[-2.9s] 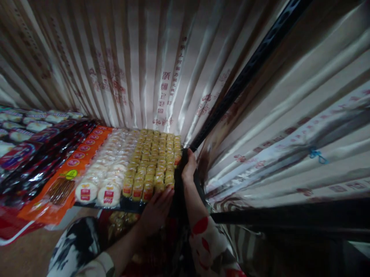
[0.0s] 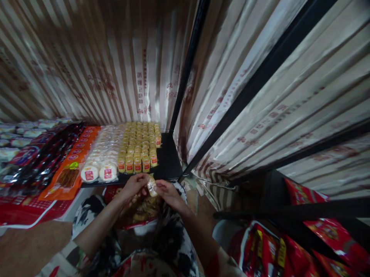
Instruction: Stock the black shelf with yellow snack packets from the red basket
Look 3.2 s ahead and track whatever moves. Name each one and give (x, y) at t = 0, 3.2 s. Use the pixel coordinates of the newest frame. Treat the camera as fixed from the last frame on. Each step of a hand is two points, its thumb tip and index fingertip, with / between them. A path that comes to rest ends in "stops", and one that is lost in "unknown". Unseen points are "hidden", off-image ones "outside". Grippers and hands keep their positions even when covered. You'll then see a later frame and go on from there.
yellow snack packet: (152, 187) (159, 144)
left hand: (152, 178)/(152, 178) (165, 155)/(163, 152)
right hand: (154, 186)/(151, 186) (163, 150)/(165, 145)

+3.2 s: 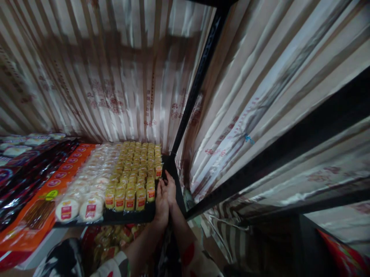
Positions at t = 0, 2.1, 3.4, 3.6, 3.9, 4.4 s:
yellow snack packet: hidden hidden (149, 245) (148, 232) (158, 224) (164, 183)
left hand: (164, 188)/(162, 182) (114, 247)/(118, 232) (144, 243)/(148, 235) (142, 238)/(142, 233) (153, 230)/(151, 227) (162, 202)/(164, 196)

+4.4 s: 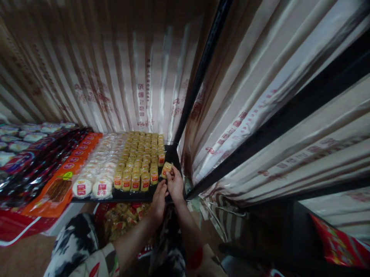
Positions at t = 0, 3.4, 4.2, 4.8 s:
yellow snack packet: (166, 169) (161, 162) stops
yellow snack packet: hidden (137, 215) (151, 206) (169, 172)
left hand: (164, 185)/(167, 180) (132, 219)/(134, 209) (147, 206)/(146, 205) (165, 187)/(164, 181)
right hand: (167, 173)/(170, 165) (146, 211)/(144, 216) (159, 199)/(154, 202) (170, 175)/(172, 166)

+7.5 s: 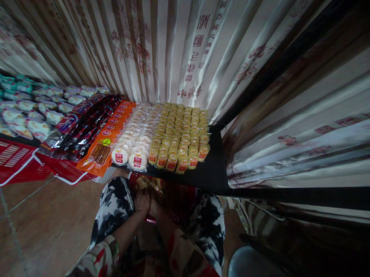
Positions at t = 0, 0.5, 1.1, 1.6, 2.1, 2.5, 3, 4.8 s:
yellow snack packet: hidden hidden (179, 200) (210, 185) (207, 159) (204, 158) stops

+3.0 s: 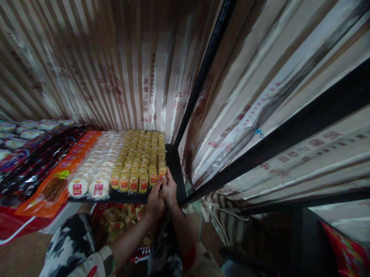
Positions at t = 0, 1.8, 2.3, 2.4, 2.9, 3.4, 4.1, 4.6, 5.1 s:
yellow snack packet: hidden hidden (131, 219) (132, 217) (147, 213) (158, 207) (165, 193) (163, 178) (163, 179)
left hand: (161, 192)/(163, 181) (115, 211)/(117, 212) (123, 222)/(126, 219) (126, 221)/(126, 217) (143, 219)/(142, 215) (149, 212)/(147, 201) (160, 197)/(166, 187) (159, 201)/(165, 193) (157, 198)/(164, 189)

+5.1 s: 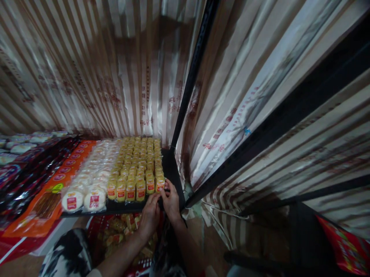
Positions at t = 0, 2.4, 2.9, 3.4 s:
left hand: (155, 205)/(162, 195) (157, 196)/(161, 189) stops

